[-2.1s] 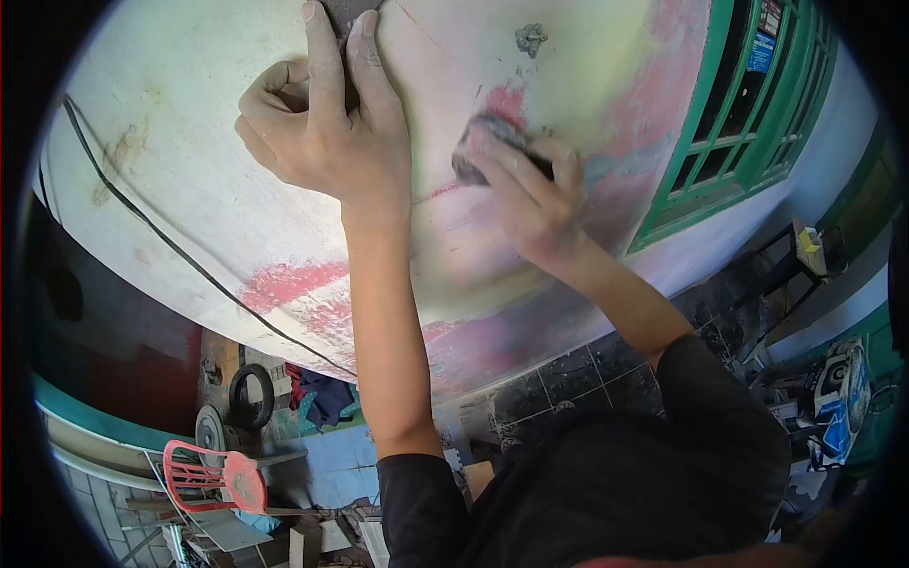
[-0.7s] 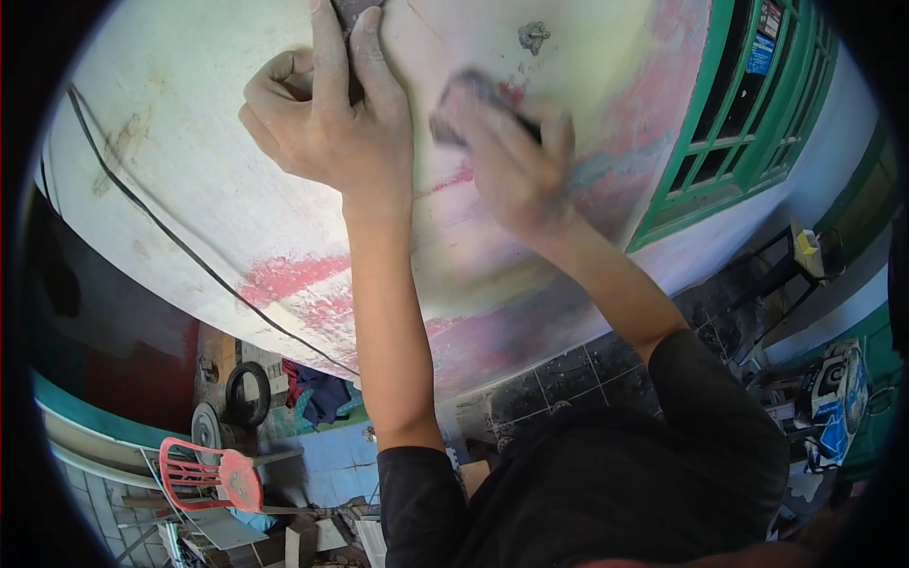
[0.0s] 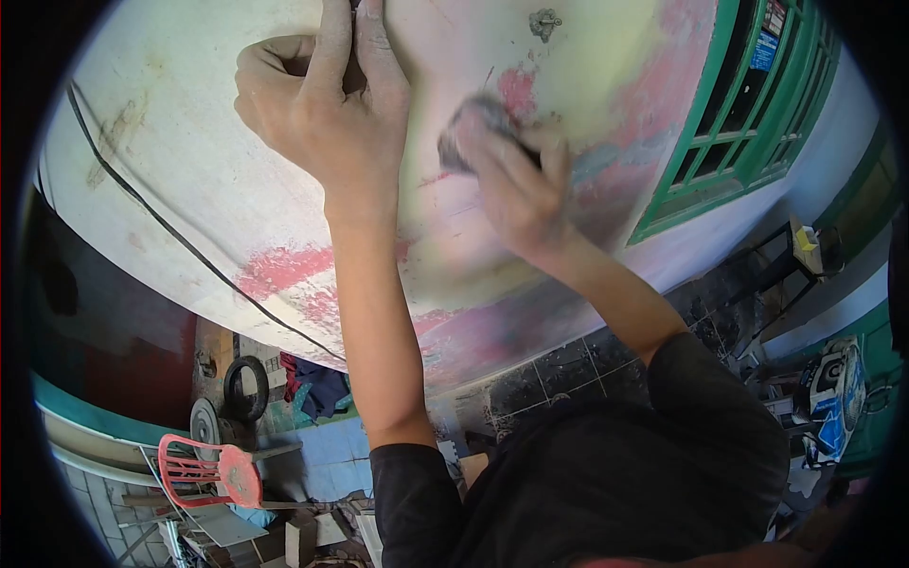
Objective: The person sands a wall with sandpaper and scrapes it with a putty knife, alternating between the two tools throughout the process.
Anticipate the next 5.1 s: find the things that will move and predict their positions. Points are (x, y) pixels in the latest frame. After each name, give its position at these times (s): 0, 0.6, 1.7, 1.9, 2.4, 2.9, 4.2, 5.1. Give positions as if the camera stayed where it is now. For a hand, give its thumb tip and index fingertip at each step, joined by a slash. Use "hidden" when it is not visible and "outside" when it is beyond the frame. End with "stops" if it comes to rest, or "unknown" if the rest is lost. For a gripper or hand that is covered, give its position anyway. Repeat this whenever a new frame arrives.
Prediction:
metal putty knife: (354, 11) outside outside outside outside outside (434, 267) (529, 343)
sandpaper block: (480, 138) (481, 134) (477, 70) (479, 149) (470, 107) (481, 33) (575, 305) (578, 313)
left hand: (380, 16)/outside (372, 12)/outside (372, 16)/outside (371, 19)/outside (372, 19)/outside (370, 20)/outside (456, 310)/(473, 321) (532, 367)/(536, 385)
right hand: (480, 163)/(465, 138) (486, 160)/(464, 135) (487, 101)/(461, 71) (480, 176)/(463, 146) (471, 140)/(452, 102) (476, 78)/(459, 35) (571, 291)/(557, 301) (570, 309)/(557, 311)

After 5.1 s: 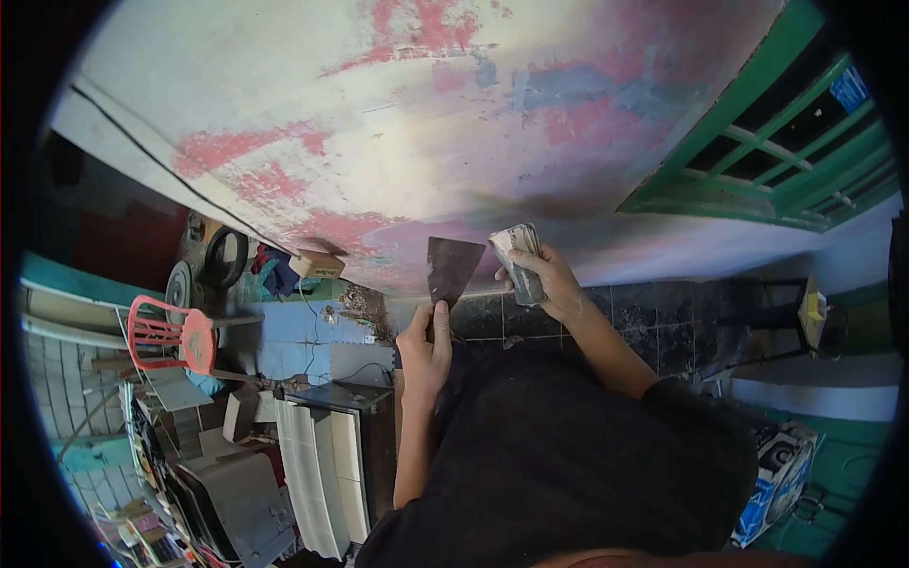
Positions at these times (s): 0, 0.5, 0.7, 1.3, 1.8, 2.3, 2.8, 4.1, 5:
metal putty knife: (449, 277) (545, 275) (572, 280) (561, 272) (475, 302) (436, 327) (435, 295) (378, 249) (289, 87)
sandpaper block: (521, 263) (590, 272) (600, 280) (612, 283) (570, 305) (538, 297) (479, 309) (445, 234) hidden
left hand: (441, 304)/(444, 325) (526, 293)/(515, 299) (554, 293)/(541, 297) (547, 289)/(536, 298) (476, 314)/(467, 334) (447, 339)/(423, 324) (443, 328)/(444, 307) (392, 292)/(394, 286) (267, 157)/(283, 139)
right hand: (513, 255)/(500, 252) (586, 269)/(584, 258) (611, 272)/(606, 265) (622, 266)/(607, 265) (563, 287)/(555, 294) (527, 296)/(522, 291) (470, 306)/(460, 304) (448, 241)/(441, 214) unknown

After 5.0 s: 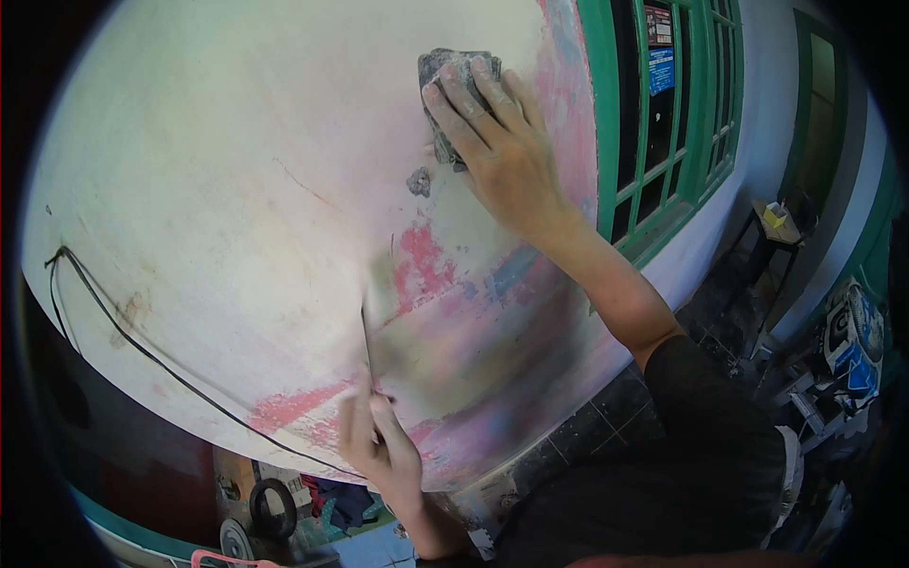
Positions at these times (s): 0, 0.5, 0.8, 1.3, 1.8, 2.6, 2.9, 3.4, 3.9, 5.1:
metal putty knife: (368, 348) (330, 55) (320, 54) (316, 68) (316, 72) (316, 64) (316, 63) (319, 56) (329, 45) (331, 44)
sandpaper block: (460, 99) (458, 99) (460, 99) (460, 126) (447, 91) (460, 144) (460, 166) (460, 180) (465, 175) (489, 59)
left hand: (377, 396)/(379, 382) (317, 109)/(305, 69) (315, 105)/(306, 71) (316, 102)/(303, 70) (318, 100)/(304, 67) (314, 102)/(301, 72) (314, 103)/(301, 75) (316, 101)/(301, 73) stops
right hand: (463, 137)/(435, 92) (458, 134)/(431, 87) (461, 133)/(435, 90) (454, 164)/(432, 126) (447, 130)/(419, 90) (466, 182)/(436, 152) (465, 204)/(439, 175) (460, 211)/(438, 180) (467, 215)/(442, 185) (480, 96)/(461, 53)

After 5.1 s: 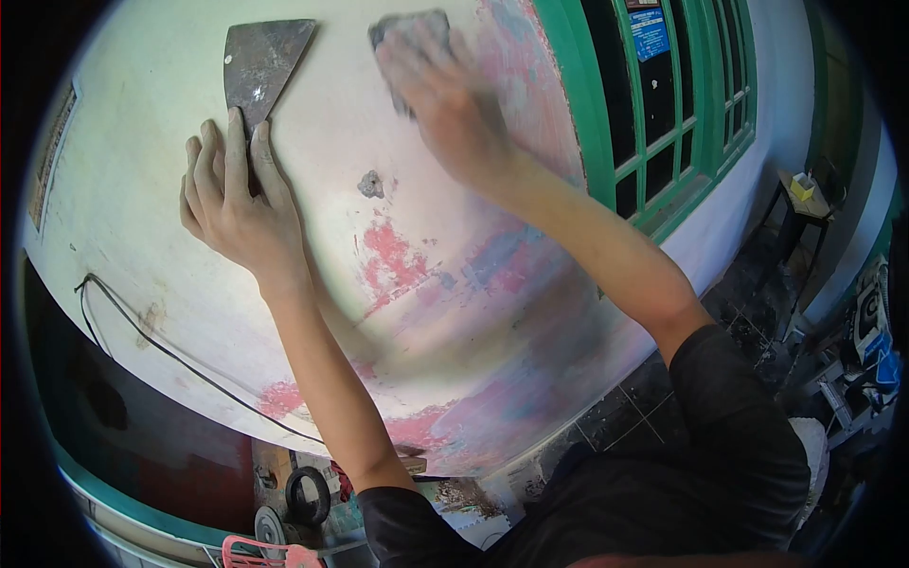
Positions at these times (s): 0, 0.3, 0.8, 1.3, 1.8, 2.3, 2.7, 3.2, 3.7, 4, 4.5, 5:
sandpaper block: (413, 57) (453, 163) (478, 55) (435, 127) (432, 131) (434, 132) (417, 107) (452, 98) (482, 136) (482, 131) (420, 71) (425, 66)
right hand: (414, 94)/(383, 58) (448, 196)/(433, 165) (488, 57)/(474, 38) (446, 167)/(426, 140) (439, 176)/(427, 141) (431, 176)/(425, 133) (429, 147)/(410, 102) (435, 130)/(433, 94) (489, 95)/(452, 101) (465, 112)/(447, 108) (435, 97)/(406, 67) (437, 92)/(410, 74)

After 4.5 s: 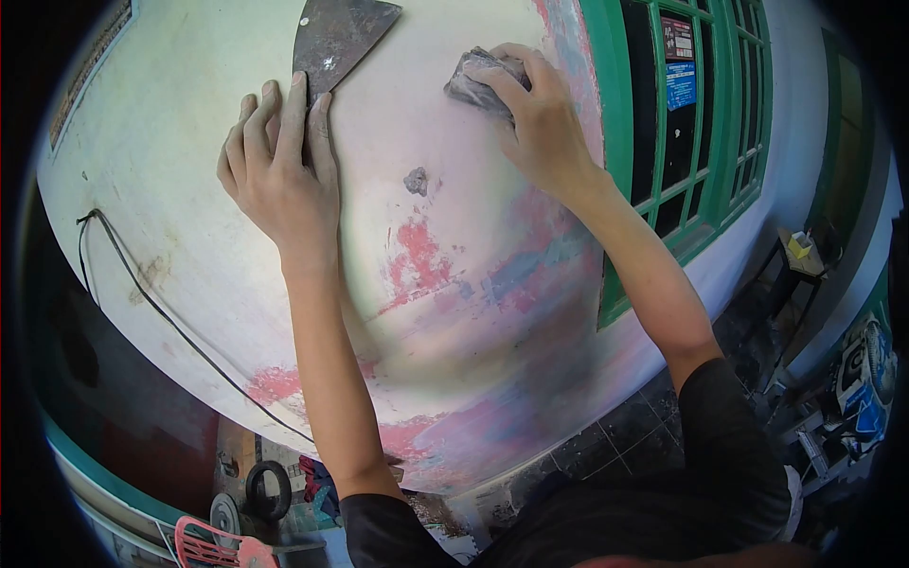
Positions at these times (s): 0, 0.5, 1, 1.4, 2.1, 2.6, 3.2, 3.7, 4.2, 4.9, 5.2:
sandpaper block: (487, 82) (493, 79) (494, 78) (475, 131) (532, 65) (516, 90) (520, 81) (523, 74) (542, 55) (470, 164) (463, 104)
right hand: (494, 110)/(476, 76) (498, 105)/(478, 83) (494, 103)/(475, 81) (488, 159)/(457, 133) (516, 103)/(506, 87) (513, 124)/(498, 106) (493, 167)/(472, 155) (529, 105)/(511, 78) (540, 81)/(523, 57) (474, 187)/(457, 165) (464, 140)/(444, 118)

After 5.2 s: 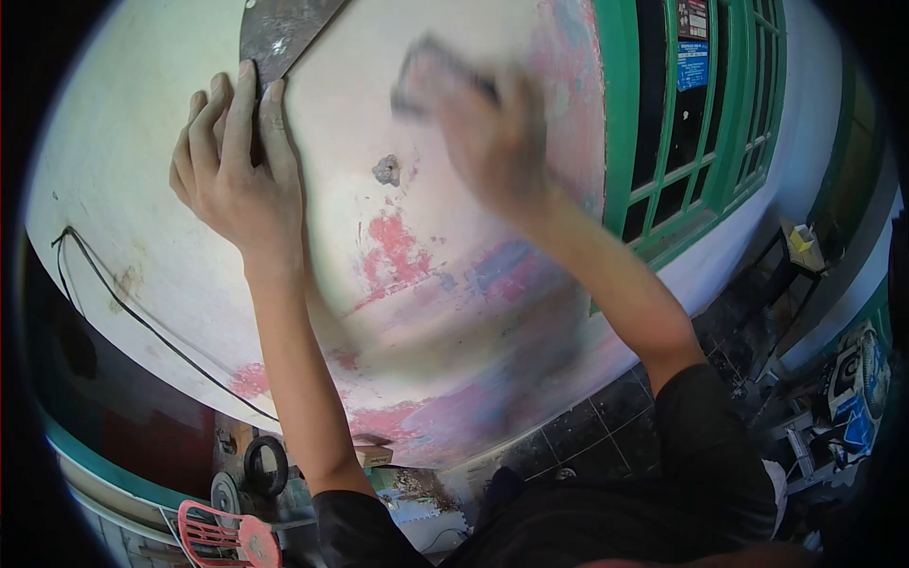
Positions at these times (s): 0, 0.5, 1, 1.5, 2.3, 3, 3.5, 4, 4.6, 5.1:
metal putty knife: (277, 40) (268, 62) (264, 79) (261, 95) (275, 42) stops
sandpaper block: (439, 81) (434, 159) (440, 149) (428, 148) (492, 47) (500, 44) (522, 22) (486, 25) (445, 151) (444, 136)
right hand: (441, 123)/(416, 98) (444, 180)/(409, 163) (459, 165)/(420, 150) (445, 174)/(412, 159) (490, 90)/(468, 59) (496, 81)/(477, 61) (504, 60)/(475, 35) (484, 60)/(456, 30) (458, 172)/(417, 157) (450, 157)/(417, 134)

